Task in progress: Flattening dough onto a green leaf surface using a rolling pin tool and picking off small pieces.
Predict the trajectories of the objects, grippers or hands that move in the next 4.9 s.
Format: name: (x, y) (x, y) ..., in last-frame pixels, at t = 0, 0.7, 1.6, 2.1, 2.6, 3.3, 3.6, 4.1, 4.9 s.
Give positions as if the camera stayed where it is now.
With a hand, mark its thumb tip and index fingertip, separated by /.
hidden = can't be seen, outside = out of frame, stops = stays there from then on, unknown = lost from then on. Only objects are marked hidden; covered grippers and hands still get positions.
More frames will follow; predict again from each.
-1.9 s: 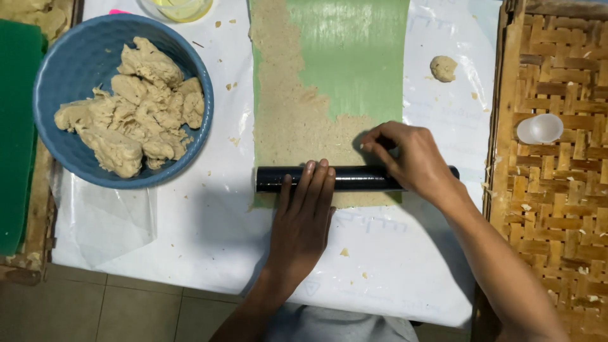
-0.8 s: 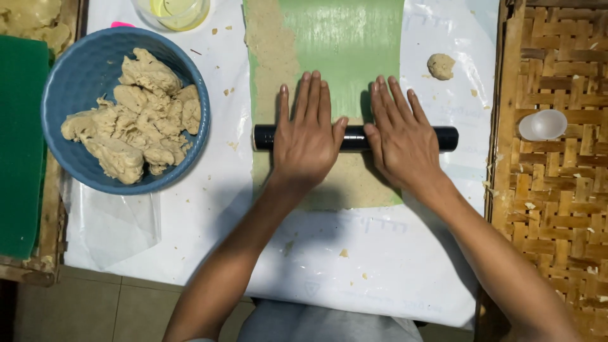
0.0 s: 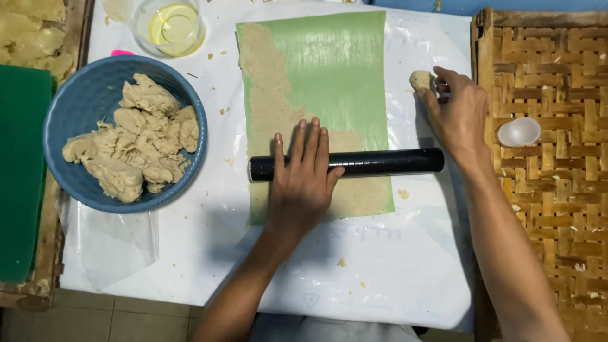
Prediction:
black rolling pin: (347, 164) (353, 187) (346, 203) (342, 184) (350, 177) (345, 163) (344, 141) (345, 119) (365, 131)
left hand: (344, 168)/(322, 130) (339, 217)/(332, 177) (343, 219)/(340, 199) (351, 195)/(351, 168) (353, 189)/(354, 157) (365, 164)/(340, 124) (354, 118)/(337, 83) (339, 136)/(337, 101) (331, 147)/(331, 139)
right hand: (425, 97)/(439, 70) (427, 84)/(428, 70) (378, 171)/(376, 170) (403, 172)/(396, 167) (391, 173)/(389, 143) (387, 145)/(394, 111) (389, 107)/(398, 70) (415, 44)/(415, 26) (391, 135)/(386, 130)

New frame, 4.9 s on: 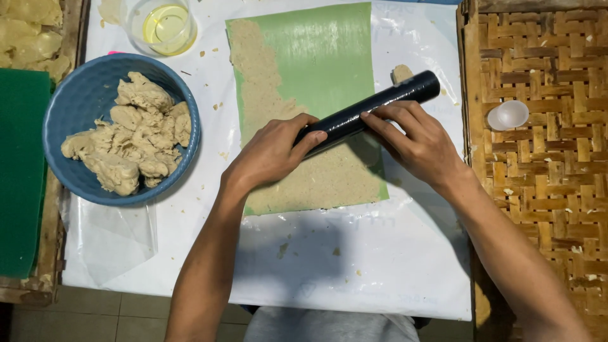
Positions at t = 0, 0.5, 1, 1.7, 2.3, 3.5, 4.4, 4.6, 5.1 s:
black rolling pin: (350, 121) (334, 95) (339, 115) (335, 140) (334, 131) (335, 141) stops
left hand: (317, 137)/(318, 130) (303, 122)/(303, 119) (313, 146)/(305, 122) (329, 133)/(320, 106) (330, 119)/(312, 88) (339, 164)/(338, 126) (336, 164)/(339, 125) stops
right hand: (375, 123)/(371, 118) (365, 140)/(365, 134) (361, 148)/(356, 140) (368, 127)/(368, 95) (367, 118)/(370, 81) (400, 82)/(412, 70) (420, 68)/(422, 74) (414, 99)/(417, 83) (421, 85)/(416, 83)

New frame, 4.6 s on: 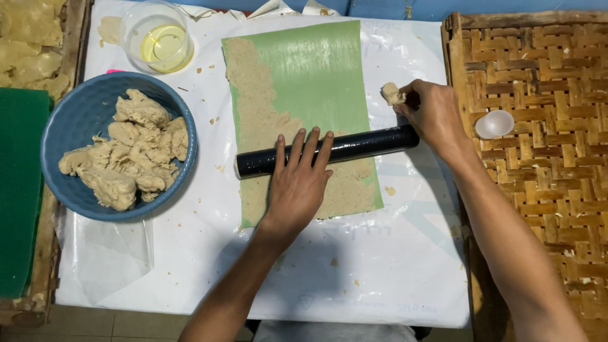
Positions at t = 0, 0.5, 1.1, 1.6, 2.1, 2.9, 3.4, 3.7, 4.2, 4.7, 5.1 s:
black rolling pin: (328, 150) (327, 151) (330, 153) (330, 157) (331, 165) (339, 195) (348, 216) (351, 226) (335, 183) (346, 211) (352, 238)
left hand: (330, 172)/(331, 134) (328, 171)/(331, 134) (326, 169)/(333, 136) (328, 173)/(335, 142) (327, 135)/(302, 104) (342, 206)/(329, 172) (333, 257)/(343, 222) (358, 240)/(350, 206) (351, 189)/(332, 158) (354, 211)/(339, 175) (350, 267)/(355, 234)
right hand: (402, 109)/(404, 94) (409, 96)/(404, 94) (383, 172)/(378, 161) (368, 184)/(367, 181) (380, 185)/(369, 168) (379, 161)/(379, 141) (398, 216)/(392, 191) (399, 215)/(390, 206) (357, 133)/(352, 115) (385, 187)/(380, 170) (408, 216)/(408, 212)

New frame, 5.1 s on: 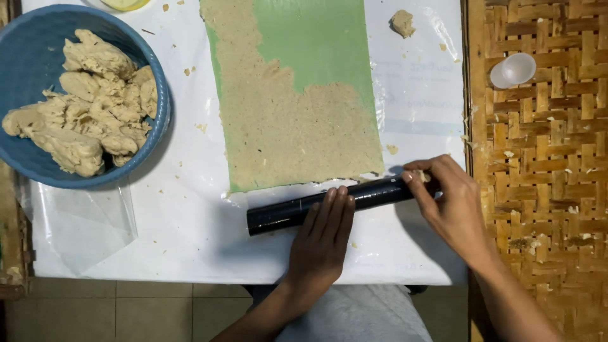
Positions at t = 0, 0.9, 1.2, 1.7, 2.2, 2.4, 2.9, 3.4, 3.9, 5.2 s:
black rolling pin: (347, 200) (350, 224) (349, 224) (350, 219) (346, 205) (335, 194) (327, 167) (330, 176) (328, 135) (332, 176)
left hand: (343, 230)/(350, 198) (349, 244)/(349, 237) (348, 243)/(350, 237) (342, 237)/(349, 229) (349, 215)/(350, 190) (348, 200)/(355, 179) (350, 170)/(332, 127) (349, 185)/(331, 143) (338, 98)/(315, 50) (355, 188)/(337, 145)
right hand: (409, 175)/(409, 170) (366, 192)/(369, 187) (399, 166)/(404, 159) (372, 160)/(375, 148) (376, 166)/(372, 157) (396, 143)/(393, 132) (381, 122)/(380, 108) (384, 138)/(384, 126) (374, 69)/(379, 53) (352, 115)/(352, 110)

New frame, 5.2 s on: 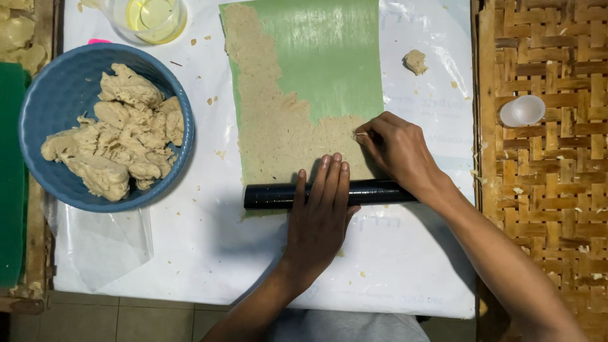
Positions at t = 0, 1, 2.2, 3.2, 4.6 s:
black rolling pin: (342, 193) (344, 143) (342, 92) (341, 111) (334, 117)
left hand: (364, 205)/(348, 164) (344, 164)/(345, 130) (352, 58)/(332, 19) (348, 125)/(353, 87) (348, 99)/(334, 74)
right hand: (362, 137)/(362, 133) (375, 131)/(368, 120) (385, 93)/(374, 81) (413, 112)/(404, 98) (371, 96)/(375, 64)

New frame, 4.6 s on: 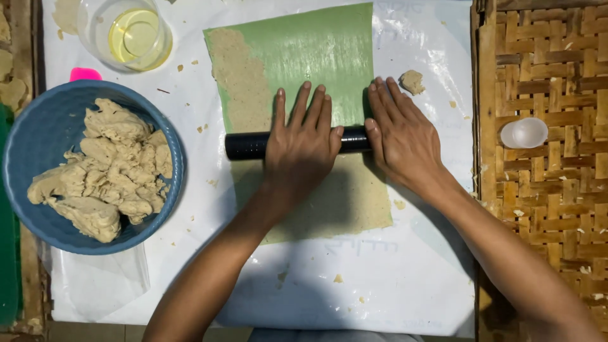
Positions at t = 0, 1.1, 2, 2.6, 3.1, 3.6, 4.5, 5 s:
black rolling pin: (328, 141) (326, 91) (328, 171) (333, 193) (335, 198) (333, 199) (330, 169) (323, 146)
left hand: (342, 124)/(327, 97) (321, 109)/(317, 68) (339, 221)/(325, 175) (342, 231)/(328, 197) (339, 230)/(328, 198) (339, 223)/(332, 198) (352, 175)/(333, 136) (334, 123)/(319, 86)
right hand: (366, 119)/(370, 86) (470, 7)/(438, 10) (354, 181)/(356, 135) (406, 96)/(419, 69) (420, 87)/(411, 68) (362, 154)/(364, 147) (363, 164)/(362, 128) (356, 108)/(359, 68)

